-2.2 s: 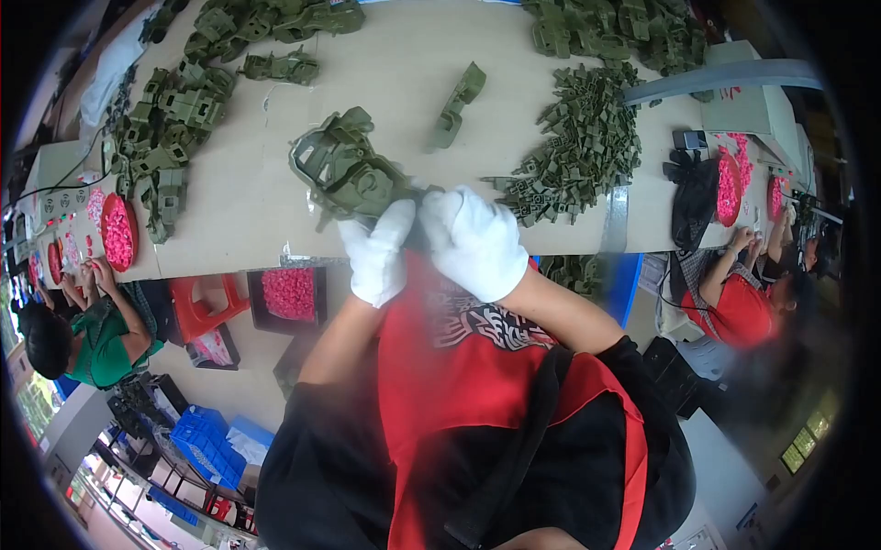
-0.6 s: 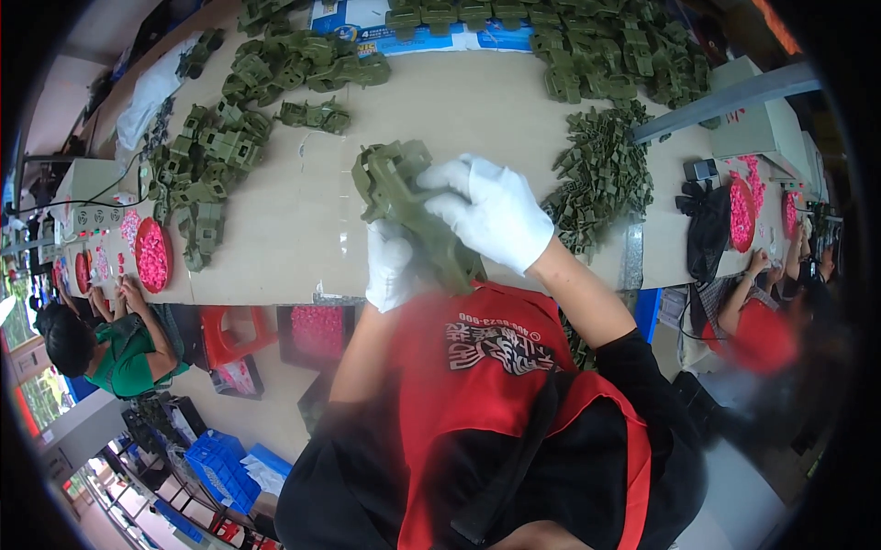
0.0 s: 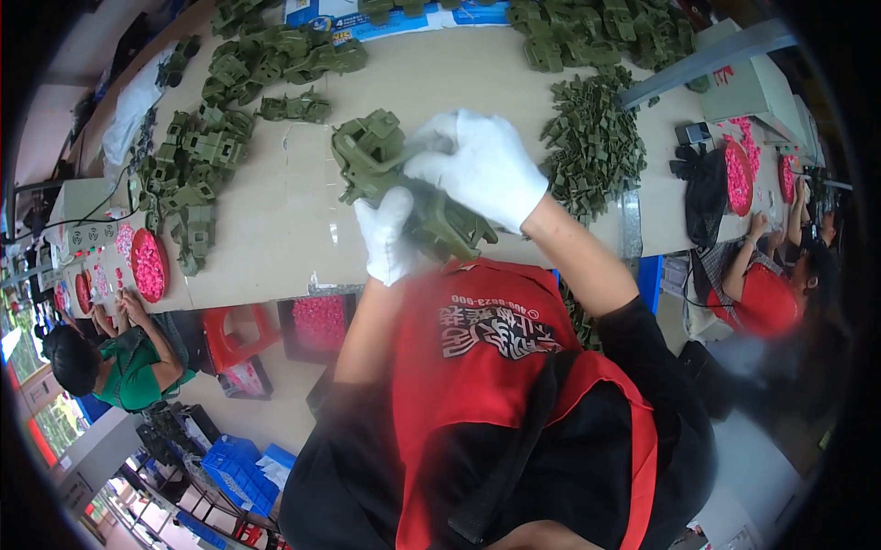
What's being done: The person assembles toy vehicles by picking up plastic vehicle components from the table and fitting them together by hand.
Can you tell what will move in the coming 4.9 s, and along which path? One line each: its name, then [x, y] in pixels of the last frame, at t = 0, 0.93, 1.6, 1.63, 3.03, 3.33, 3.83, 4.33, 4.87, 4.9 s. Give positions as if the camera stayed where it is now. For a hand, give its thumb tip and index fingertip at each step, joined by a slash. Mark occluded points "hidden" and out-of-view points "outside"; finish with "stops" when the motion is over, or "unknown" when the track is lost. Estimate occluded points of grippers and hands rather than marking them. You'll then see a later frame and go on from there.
green toy vehicle body: [392, 181] [461, 203] [482, 247] [483, 249] [466, 268] [482, 241] [546, 161] [664, 161] [714, 65] [716, 65]
green toy vehicle chassis plate: [424, 203] [466, 192] [483, 238] [482, 239] [461, 260] [482, 234] [549, 153] [666, 160] [711, 65] [713, 65]
left hand: [396, 190]/[389, 148] [441, 246]/[432, 219] [497, 281]/[479, 234] [496, 281]/[478, 236] [477, 282]/[463, 239] [490, 255]/[469, 204] [544, 203]/[524, 156] [605, 202]/[598, 173] [573, 245]/[579, 243] [573, 241]/[580, 240]
right hand: [416, 163]/[417, 138] [496, 218]/[488, 164] [494, 247]/[489, 210] [495, 245]/[489, 211] [478, 270]/[467, 248] [489, 294]/[498, 230] [534, 168]/[532, 152] [656, 181]/[656, 168] [716, 87]/[727, 79] [720, 88]/[731, 79]

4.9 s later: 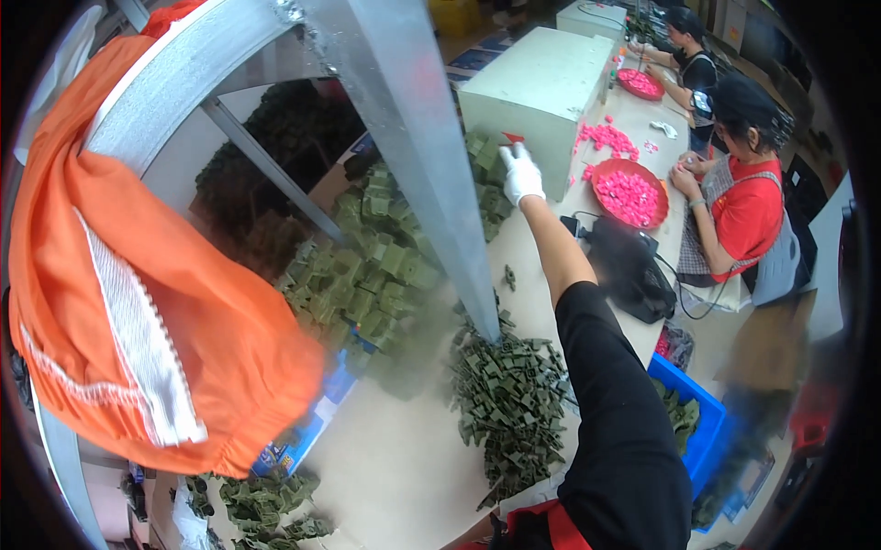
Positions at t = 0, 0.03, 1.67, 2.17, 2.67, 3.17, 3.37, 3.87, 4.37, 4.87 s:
left hand: [554, 476]/[563, 457] [552, 473]/[561, 455] outside outside outside outside outside outside outside outside
right hand: [516, 173]/[511, 150] [519, 168]/[513, 144] [571, 477]/[573, 469] outside [436, 546]/[431, 524] [493, 487]/[490, 475] [448, 528]/[453, 519] outside outside outside

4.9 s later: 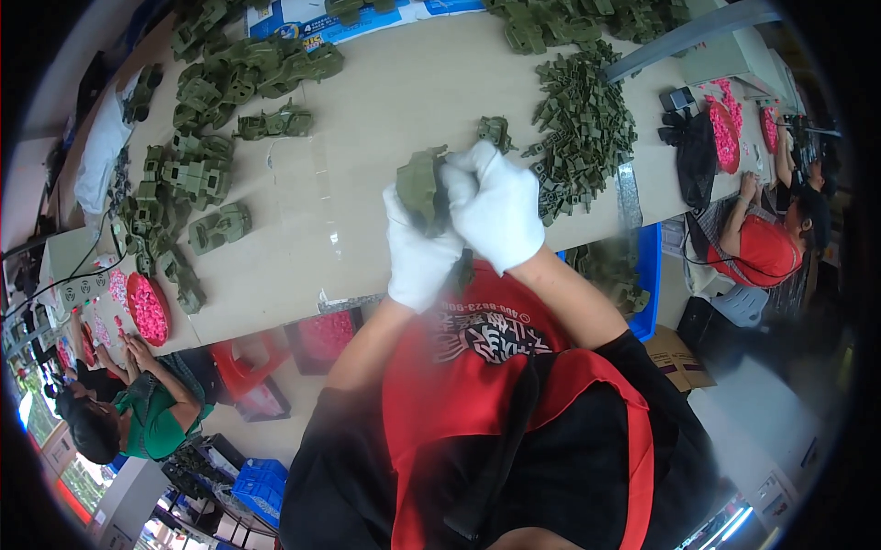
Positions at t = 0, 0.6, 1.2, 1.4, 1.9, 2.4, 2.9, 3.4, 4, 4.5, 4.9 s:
green toy vehicle body: [429, 206] [429, 218] [365, 216] [364, 229] [382, 214] [373, 215] [367, 221] [370, 221] [364, 205] [351, 199] [443, 239]
green toy vehicle chassis plate: [493, 137] [493, 137] [429, 147] [428, 170] [428, 170] [428, 170] [428, 170] [427, 172] [386, 211] [387, 204] [448, 226]
left hand: [461, 216]/[418, 177] [443, 219]/[432, 184] [366, 219]/[380, 202] [362, 230]/[378, 210] [402, 220]/[393, 200] [409, 229]/[390, 203] [407, 240]/[391, 209] [353, 218]/[363, 199] [370, 227]/[374, 168] [350, 197]/[369, 174] [454, 281]/[423, 216]
right hand: [452, 173]/[459, 169] [452, 157]/[454, 154] [422, 168]/[417, 154] [479, 154]/[480, 151] [480, 192]/[474, 175] [441, 238]/[442, 223] [429, 240]/[436, 234] [426, 156]/[432, 145] [396, 192]/[386, 165] [416, 213]/[409, 179] [465, 269]/[447, 204]

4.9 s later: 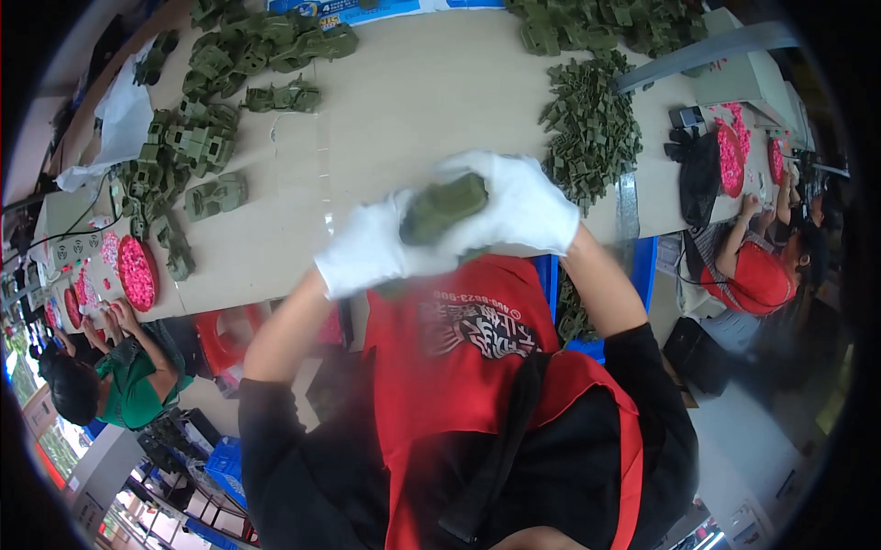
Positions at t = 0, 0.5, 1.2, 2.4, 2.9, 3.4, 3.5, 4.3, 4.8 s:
green toy vehicle body: [438, 220] [463, 246] [466, 234] [472, 244] [452, 234] [437, 256] [438, 252] [442, 246] [447, 243]
green toy vehicle chassis plate: [443, 206] [464, 237] [467, 225] [473, 236] [452, 226] [438, 249] [440, 247] [444, 240] [443, 237]
left hand: [445, 264]/[420, 197] [477, 280]/[450, 224] [479, 266]/[442, 187] [474, 279]/[448, 208] [468, 261]/[444, 208] [464, 252]/[464, 208] [466, 248]/[470, 209] [467, 238]/[460, 196] [447, 263]/[426, 214]
right hand: [457, 251]/[445, 185] [484, 256]/[467, 211] [487, 241]/[465, 183] [484, 261]/[465, 199] [464, 234]/[453, 191] [466, 240]/[454, 190] [469, 233]/[456, 188] [495, 213]/[491, 195] [466, 249]/[462, 202]

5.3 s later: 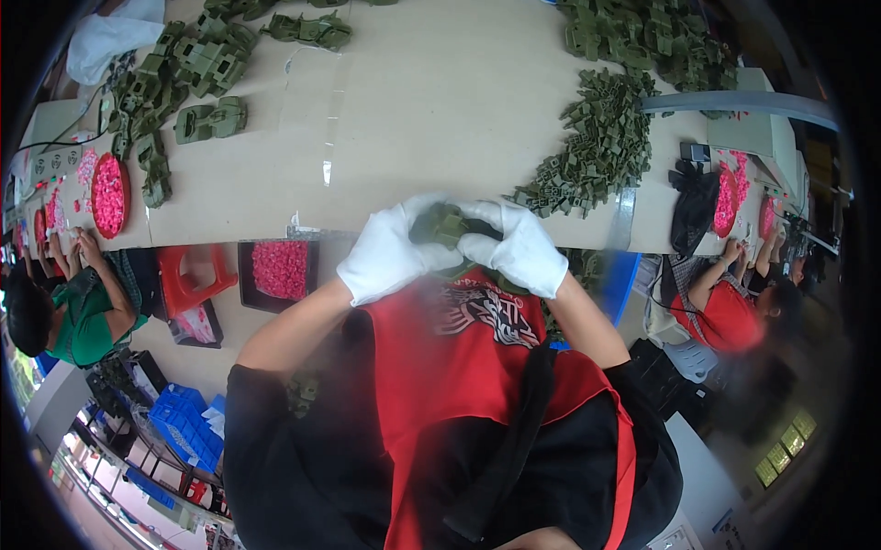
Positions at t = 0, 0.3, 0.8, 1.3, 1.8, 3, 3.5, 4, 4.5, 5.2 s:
green toy vehicle body: [454, 238] [483, 211] [514, 194] [692, 180] hidden hidden hidden hidden hidden hidden
green toy vehicle chassis plate: [452, 231] [483, 207] [514, 194] [692, 180] hidden hidden hidden hidden hidden hidden
green toy vehicle body: [211, 120] [211, 120] [211, 120] [211, 120] [211, 120] [317, 116] [417, 210] [411, 170] [416, 170] [487, 174]
green toy vehicle chassis plate: hidden hidden hidden hidden hidden [314, 115] [422, 213] [436, 168] [494, 109] [494, 109]
left hand: [453, 254]/[440, 198] [480, 209]/[462, 158] [518, 182]/[509, 139] [533, 141]/[521, 113] [492, 130]/[485, 116] [318, 145]/[312, 132] [394, 172]/[383, 146] [416, 194]/[409, 142] [409, 146]/[425, 142] [503, 194]/[495, 133]
right hand: [465, 245]/[454, 213] [474, 222]/[468, 172] [495, 208]/[512, 175] [683, 190]/[683, 183] [702, 86]/[704, 86] [418, 143]/[428, 110] [458, 229]/[440, 208] [436, 197]/[442, 167] [514, 195]/[517, 192] [530, 158]/[536, 153]

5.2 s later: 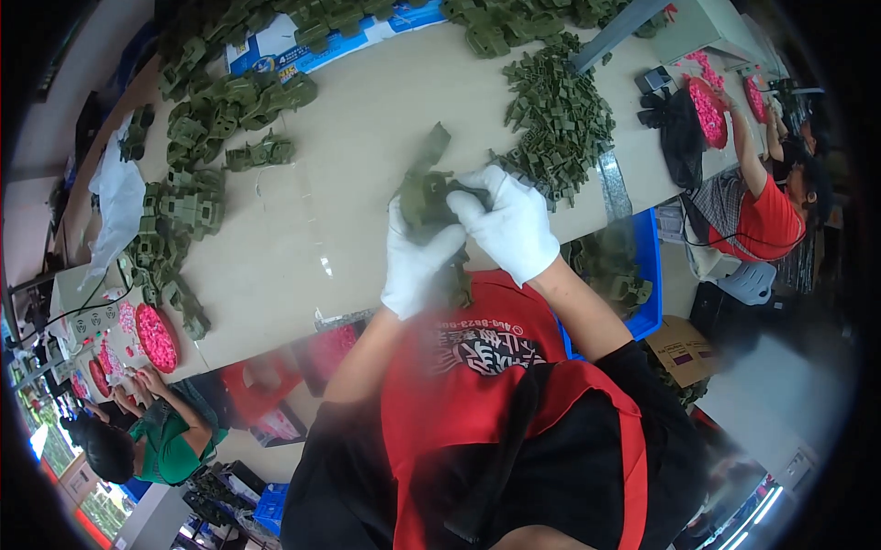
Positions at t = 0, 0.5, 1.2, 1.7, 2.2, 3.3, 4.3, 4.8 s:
green toy vehicle body: [434, 227] [430, 230] [433, 230] [402, 238] [406, 244] [380, 246] [344, 228] [347, 224]
green toy vehicle chassis plate: [431, 148] [431, 148] [431, 148] [431, 148] [431, 148] [431, 148] [385, 236] [380, 228]
small green plastic door piece: hidden hidden hidden [475, 215] [457, 266] [424, 258] hidden hidden
left hand: [457, 236]/[428, 186] [464, 236]/[420, 193] [437, 239]/[437, 212] [410, 242]/[414, 224] [429, 256]/[419, 233] [395, 247]/[390, 223] [315, 260]/[361, 185] [361, 215]/[347, 177]
right hand: [461, 195]/[470, 184] [450, 190]/[458, 189] [509, 182]/[518, 177] [466, 228]/[462, 207] [459, 271]/[469, 265] [435, 180]/[450, 180] [380, 220]/[364, 199] [371, 200]/[360, 162]

